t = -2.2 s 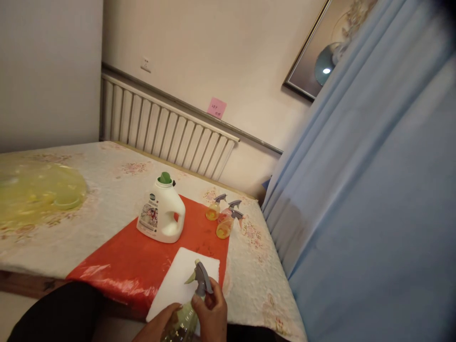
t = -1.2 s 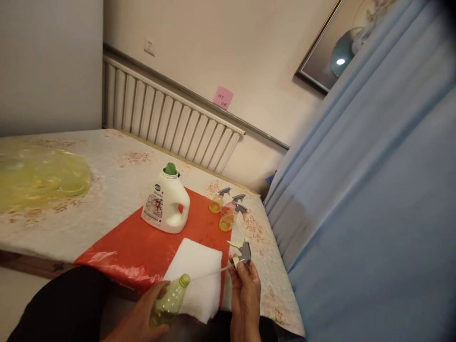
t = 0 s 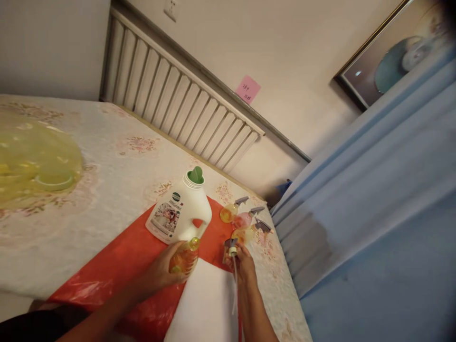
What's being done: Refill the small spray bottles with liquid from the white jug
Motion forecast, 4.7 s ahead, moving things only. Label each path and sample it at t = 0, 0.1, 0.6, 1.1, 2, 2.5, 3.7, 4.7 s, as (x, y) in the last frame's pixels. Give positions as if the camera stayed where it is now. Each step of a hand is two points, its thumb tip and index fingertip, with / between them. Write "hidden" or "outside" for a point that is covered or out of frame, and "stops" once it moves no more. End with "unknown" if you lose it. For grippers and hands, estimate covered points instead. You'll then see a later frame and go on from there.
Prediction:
yellow translucent spray bottle: (184, 258) (184, 258) (183, 258) (182, 259) (181, 261) (181, 263) (181, 263) (166, 244)
gray trigger spray head with dip tube: (234, 249) (230, 246) (212, 253) stops
left hand: (185, 274)/(188, 242) (185, 273)/(189, 242) (181, 274)/(187, 241) (179, 275)/(185, 241) (180, 275)/(183, 242) (181, 275)/(182, 243) (179, 279)/(185, 246) (169, 258)/(167, 233)

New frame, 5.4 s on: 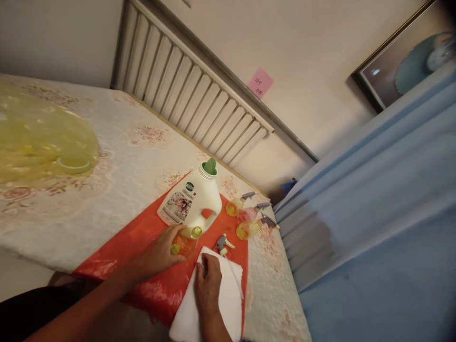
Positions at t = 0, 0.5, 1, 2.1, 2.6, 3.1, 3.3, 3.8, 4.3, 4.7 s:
right hand: (203, 263)/(202, 255) (203, 263)/(202, 254) (203, 263)/(202, 256) (203, 263)/(202, 255) (203, 263)/(201, 256) (203, 263)/(201, 255) (203, 264)/(202, 255) (203, 263)/(202, 255) (202, 264)/(200, 256) (212, 246)/(213, 237)

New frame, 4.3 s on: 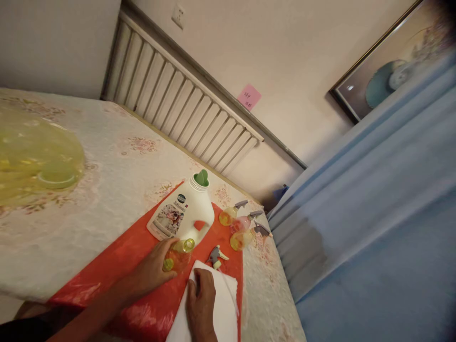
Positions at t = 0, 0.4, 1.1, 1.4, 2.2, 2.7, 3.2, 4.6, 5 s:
white jug with green spout: (182, 211) (182, 211) (179, 197) (210, 190) (252, 289) (254, 288) (253, 287) (256, 286) (257, 286)
left hand: (171, 269)/(178, 240) (171, 270)/(178, 241) (177, 267)/(182, 242) (177, 266)/(181, 242) (178, 261)/(181, 237) (180, 260)/(183, 236) (181, 260)/(184, 238) stops
right hand: (195, 280)/(193, 273) (205, 260)/(206, 250) (196, 200)/(199, 199) (225, 190)/(230, 191) (269, 257)/(257, 243) (261, 264)/(249, 249) (255, 262)/(244, 248) (253, 256)/(241, 242) (254, 256)/(241, 242)

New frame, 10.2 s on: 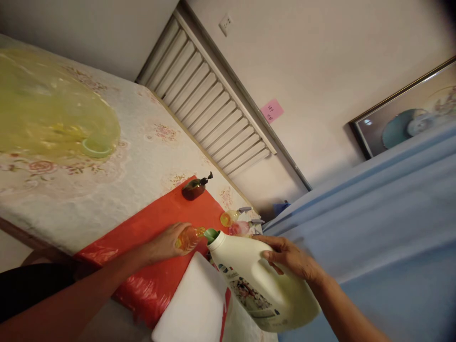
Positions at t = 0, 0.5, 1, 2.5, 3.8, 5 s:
gray trigger spray head with dip tube: hidden hidden hidden hidden (212, 252) (254, 218)
white jug with green spout: (261, 281) (261, 281) (261, 282) (249, 284) (201, 203) (198, 203)
right hand: (262, 254)/(249, 241) (262, 254)/(249, 242) (261, 254)/(249, 241) (257, 263)/(246, 247) (213, 215)/(216, 210) (245, 228)/(244, 224)

